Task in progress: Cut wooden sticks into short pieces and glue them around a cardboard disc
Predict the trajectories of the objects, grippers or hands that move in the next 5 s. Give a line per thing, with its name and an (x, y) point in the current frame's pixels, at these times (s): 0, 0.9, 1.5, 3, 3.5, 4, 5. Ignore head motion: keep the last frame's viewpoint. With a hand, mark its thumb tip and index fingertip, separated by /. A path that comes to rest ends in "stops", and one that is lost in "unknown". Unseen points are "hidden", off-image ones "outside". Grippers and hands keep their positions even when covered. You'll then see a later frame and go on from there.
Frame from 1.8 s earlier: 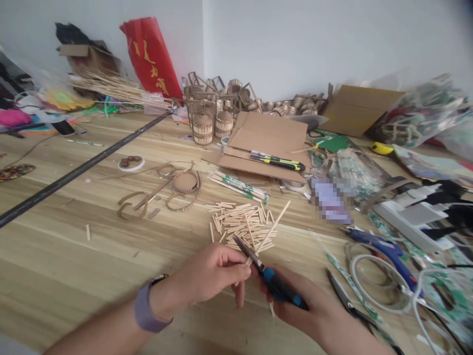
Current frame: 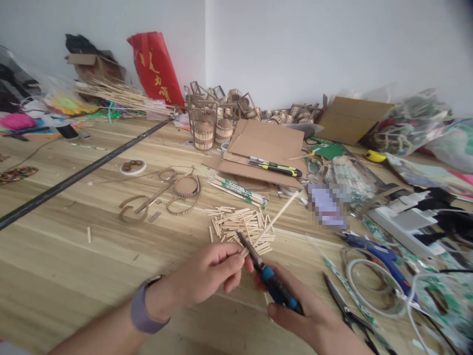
blue-handled pliers: (269, 276) (277, 272) (291, 268) (280, 276) (293, 279) (282, 290) (278, 291)
thin wooden stick: (269, 227) (289, 265) (283, 272) (268, 251) (253, 236) (268, 254) (275, 262)
left hand: (247, 254)/(247, 273) (250, 280)/(260, 284) (264, 281)/(259, 298) (283, 265)/(275, 274) (257, 252)/(254, 265) (266, 275)/(265, 293) (263, 283)/(258, 307)
right hand: (265, 303)/(253, 276) (270, 273)/(269, 274) (276, 271)/(277, 277) (264, 277)/(275, 256) (277, 281)/(277, 293) (271, 302)/(270, 312) (265, 295)/(263, 303)

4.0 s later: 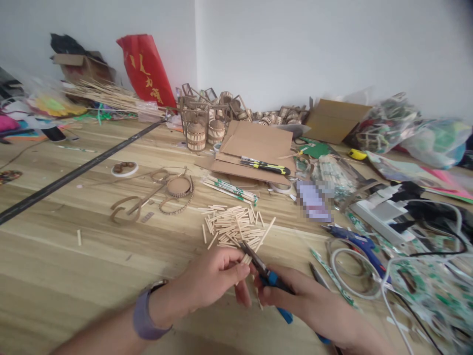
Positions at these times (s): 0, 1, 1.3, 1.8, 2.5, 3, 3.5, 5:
blue-handled pliers: (271, 279) (267, 281) (264, 277) (265, 278) (267, 280) (294, 265) (270, 263) (256, 268)
thin wooden stick: (258, 247) (264, 253) (263, 253) (261, 254) (263, 254) (252, 252) (271, 261) (247, 273)
left hand: (255, 266)/(255, 283) (253, 273)/(249, 296) (251, 266)/(249, 281) (253, 262)/(247, 285) (253, 263)/(243, 288) (247, 256)/(238, 279) (246, 272)/(248, 284) (257, 260)/(253, 269)
right hand: (260, 290)/(260, 300) (255, 285)/(254, 292) (252, 283)/(247, 286) (255, 288)/(248, 286) (251, 282)/(251, 289) (276, 257)/(272, 248) (263, 256)/(264, 259) (243, 274)/(248, 247)

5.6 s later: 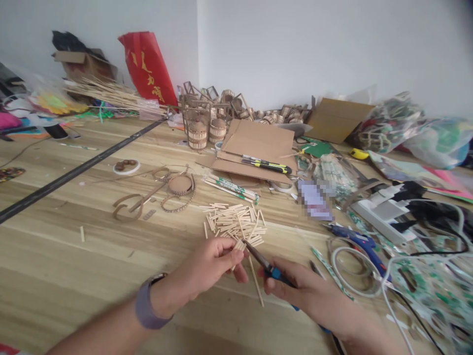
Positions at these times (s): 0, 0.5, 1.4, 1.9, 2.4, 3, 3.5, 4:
blue-handled pliers: (274, 273) (268, 274) (268, 277) (266, 274) (267, 276) (272, 260) (266, 265) (287, 262)
thin wooden stick: (239, 248) (253, 256) (257, 258) (255, 256) (258, 258) (253, 259) (249, 264) (240, 248)
left hand: (246, 251)/(244, 266) (257, 264)/(255, 281) (257, 264)/(249, 284) (255, 255)/(250, 278) (259, 259)/(244, 285) (246, 260)/(241, 281) (235, 264)/(246, 267) (246, 252)/(243, 270)
right hand: (262, 278)/(262, 284) (256, 278)/(251, 284) (253, 279)/(253, 286) (252, 280)/(247, 278) (251, 279)/(251, 282) (264, 259)/(260, 245) (258, 263)/(259, 261) (265, 261)/(270, 270)

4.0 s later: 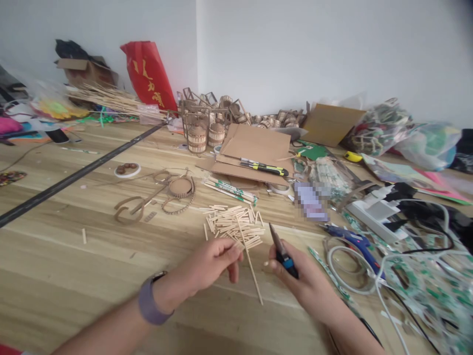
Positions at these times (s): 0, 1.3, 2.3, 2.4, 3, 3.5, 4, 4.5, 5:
blue-handled pliers: (285, 260) (258, 254) (278, 259) (279, 263) (261, 268) (260, 270) (266, 270) stops
thin wooden stick: (250, 262) (251, 262) (263, 232) (239, 228) (229, 223) (226, 219) (226, 222) (228, 221) (230, 222)
left hand: (246, 251)/(242, 269) (227, 230)/(226, 246) (261, 263)/(260, 288) (250, 247)/(250, 266) (248, 248)/(249, 262) (250, 246)/(252, 259) (252, 251)/(256, 256) (248, 246)/(249, 250) (249, 249)/(249, 254)
right hand: (264, 260)/(269, 269) (254, 262)/(254, 255) (259, 250)/(267, 251) (254, 256)/(263, 252) (245, 265)/(251, 259) (242, 264)/(244, 263) (245, 261)/(251, 267) (241, 266)/(251, 266) (243, 262)/(253, 266)

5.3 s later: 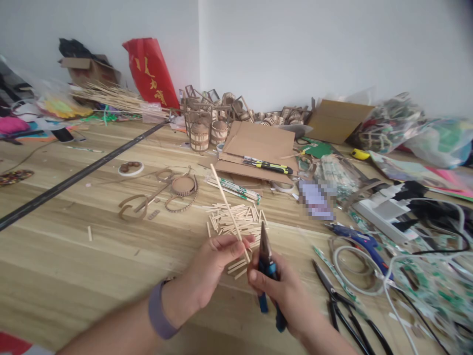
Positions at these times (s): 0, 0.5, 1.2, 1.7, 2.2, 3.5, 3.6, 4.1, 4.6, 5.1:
blue-handled pliers: (267, 268) (253, 272) (269, 268) (267, 269) (265, 271) (263, 273) (263, 273) (263, 269) (263, 271) (291, 255)
thin wooden stick: (231, 214) (235, 212) (255, 225) (263, 234) (266, 235) (270, 237) (269, 238) (264, 236) (268, 236) (259, 215)
left hand: (252, 247)/(254, 249) (255, 248)/(256, 254) (251, 255)/(249, 272) (258, 266)/(257, 281) (256, 269)/(253, 282) (249, 266)/(245, 282) (249, 266)/(244, 283) (250, 261)/(243, 279) (249, 262)/(242, 282) (243, 241)/(241, 258)
right hand: (244, 270)/(252, 270) (246, 291)/(239, 280) (271, 290)/(261, 282) unknown

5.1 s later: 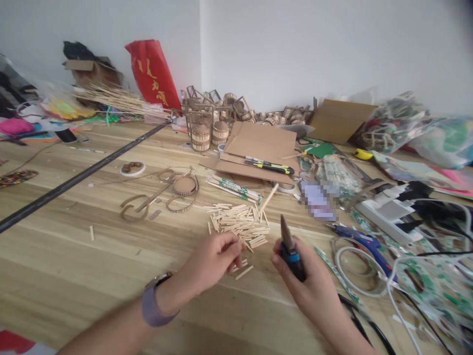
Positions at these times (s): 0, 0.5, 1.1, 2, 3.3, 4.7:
blue-handled pliers: (292, 255) (266, 257) (274, 257) (264, 273) (277, 257) (267, 274)
thin wooden stick: (259, 215) (277, 251) (274, 253) (262, 259) (241, 226) (261, 250)
right hand: (271, 254)/(272, 254) (259, 259)/(259, 253) (263, 260)/(263, 261) (262, 275)/(254, 266) (261, 264)/(258, 261) (260, 284)/(256, 288)

